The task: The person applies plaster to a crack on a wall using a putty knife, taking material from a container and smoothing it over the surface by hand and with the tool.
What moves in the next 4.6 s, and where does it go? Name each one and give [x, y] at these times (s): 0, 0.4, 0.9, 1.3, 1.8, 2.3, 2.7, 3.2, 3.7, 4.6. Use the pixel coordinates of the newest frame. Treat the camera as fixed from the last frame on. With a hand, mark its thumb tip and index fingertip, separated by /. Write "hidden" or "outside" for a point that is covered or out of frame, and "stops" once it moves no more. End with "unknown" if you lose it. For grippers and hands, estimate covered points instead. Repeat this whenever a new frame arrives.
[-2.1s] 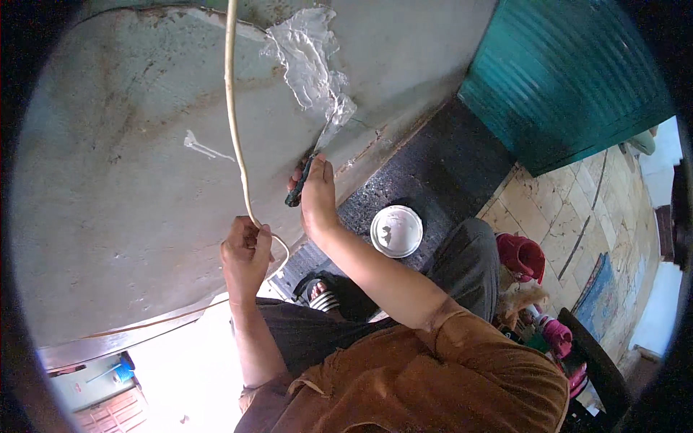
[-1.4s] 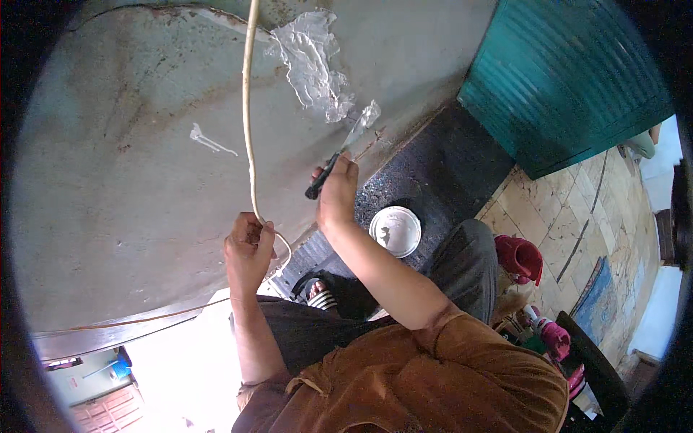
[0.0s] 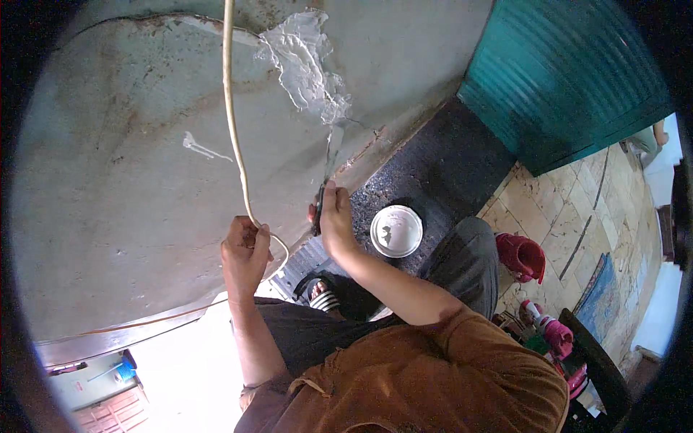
black-handled putty knife: [326, 176] [339, 182] [347, 154] [322, 144] [311, 135] [332, 122] [324, 147] [345, 141] [371, 140] [375, 142]
white power cable: [236, 149] [241, 149] [246, 148] [243, 151] [238, 153] [246, 153] [244, 155] [241, 156] [251, 151] [248, 151]
right hand: [332, 177]/[324, 191] [343, 189]/[336, 198] [340, 181]/[346, 155] [310, 175]/[328, 149] [297, 162]/[319, 131] [313, 149]/[338, 122] [315, 179]/[332, 147] [349, 176]/[353, 144] [376, 172]/[374, 142] [391, 177]/[380, 146]

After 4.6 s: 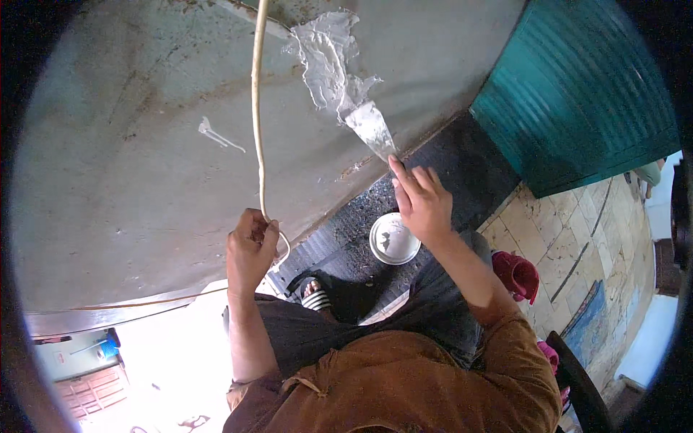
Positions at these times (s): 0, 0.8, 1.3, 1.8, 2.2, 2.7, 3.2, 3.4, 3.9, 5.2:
black-handled putty knife: [387, 149] [390, 150] [367, 127] [382, 143] [367, 125] [381, 91] [400, 75] [397, 47] [391, 23] [398, 28]
white power cable: [259, 144] [261, 142] [265, 139] [267, 144] [270, 144] [273, 140] [278, 138] stops
right hand: [398, 185]/[392, 153] [400, 181]/[394, 154] [383, 168]/[375, 132] [394, 180]/[385, 145] [386, 167]/[373, 130] [400, 135]/[389, 98] [423, 91]/[414, 60] [435, 55]/[407, 32] [444, 29]/[399, 8] [421, 29]/[422, 15]

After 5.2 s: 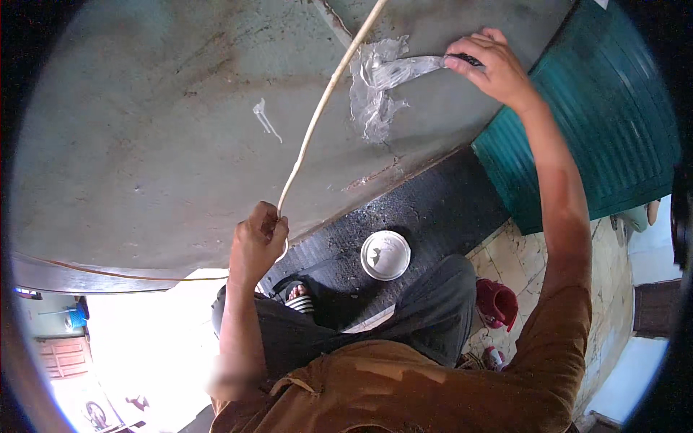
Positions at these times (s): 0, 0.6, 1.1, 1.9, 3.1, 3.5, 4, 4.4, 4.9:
black-handled putty knife: [431, 63] [448, 106] [397, 126] [394, 154] [399, 165] [404, 163] [417, 131] [412, 170] [391, 120]
white power cable: [304, 144] [303, 143] [299, 142] [296, 142] [286, 142] [289, 142] [295, 143] stops
right hand: [451, 68]/[453, 56] [460, 120]/[461, 114] [403, 146]/[410, 143] [402, 170]/[404, 167] [406, 178]/[408, 177] [411, 175]/[414, 174] [425, 147]/[431, 146] [418, 181]/[421, 181] [398, 138]/[403, 136]

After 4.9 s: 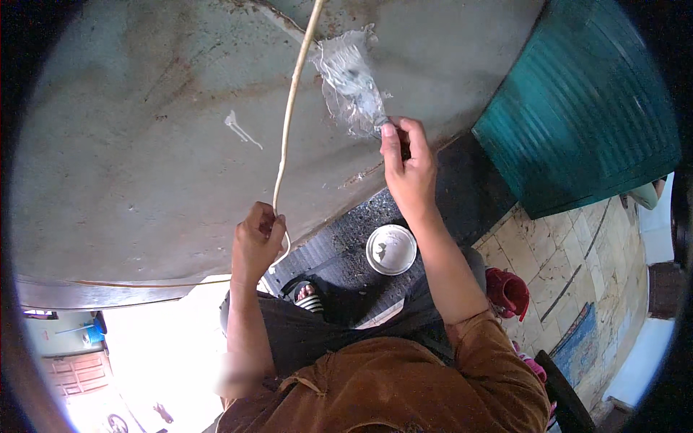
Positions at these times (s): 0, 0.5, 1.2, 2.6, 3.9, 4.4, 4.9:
black-handled putty knife: [376, 113] [383, 154] [385, 121] [471, 154] [465, 142] [449, 127] outside
white power cable: [285, 142] [284, 140] [282, 145] [377, 55] stops
left hand: [279, 217]/[274, 219] [280, 216]/[275, 219] [269, 223]/[263, 227] [272, 85]/[301, 34] [178, 22]/outside [163, 37]/outside unknown
right hand: [384, 130]/[391, 127] [390, 168]/[397, 163] [394, 141]/[398, 136] [472, 175]/[466, 171] [469, 166]/[461, 162] [465, 152]/[458, 141] outside

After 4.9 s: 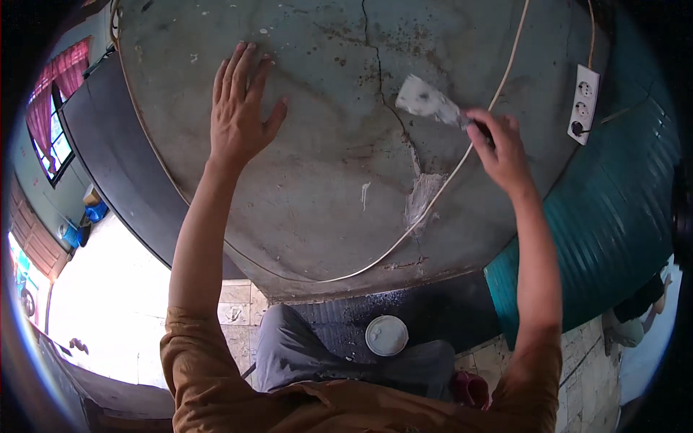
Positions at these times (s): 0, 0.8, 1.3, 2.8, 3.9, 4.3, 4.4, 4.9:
black-handled putty knife: [452, 115] [435, 78] [451, 97] [422, 126] [398, 144] [395, 147] [383, 155] [379, 175]
right hand: [473, 129]/[472, 117] [456, 87]/[460, 75] [461, 105]/[465, 93] [426, 142]/[439, 145] [396, 170]/[404, 173] [384, 172]/[389, 174] [371, 175]/[375, 179] [367, 191]/[371, 195]

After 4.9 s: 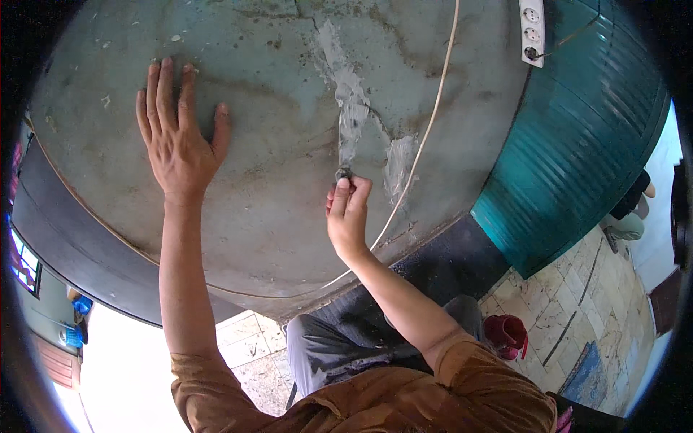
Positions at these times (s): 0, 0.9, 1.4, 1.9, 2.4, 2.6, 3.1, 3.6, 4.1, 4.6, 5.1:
black-handled putty knife: [346, 156] [352, 157] [371, 162] [371, 161] [366, 177] [374, 163] [373, 185] [398, 167] [399, 143] [413, 148] [392, 152]
right hand: [339, 178]/[344, 180] [349, 178]/[353, 181] [365, 180]/[365, 185] [364, 183]/[363, 187] [362, 195]/[364, 197] [369, 187]/[372, 188] [373, 201]/[377, 199] [401, 187]/[408, 168] [406, 164]/[406, 145] [416, 163]/[419, 146] [395, 186]/[401, 164]

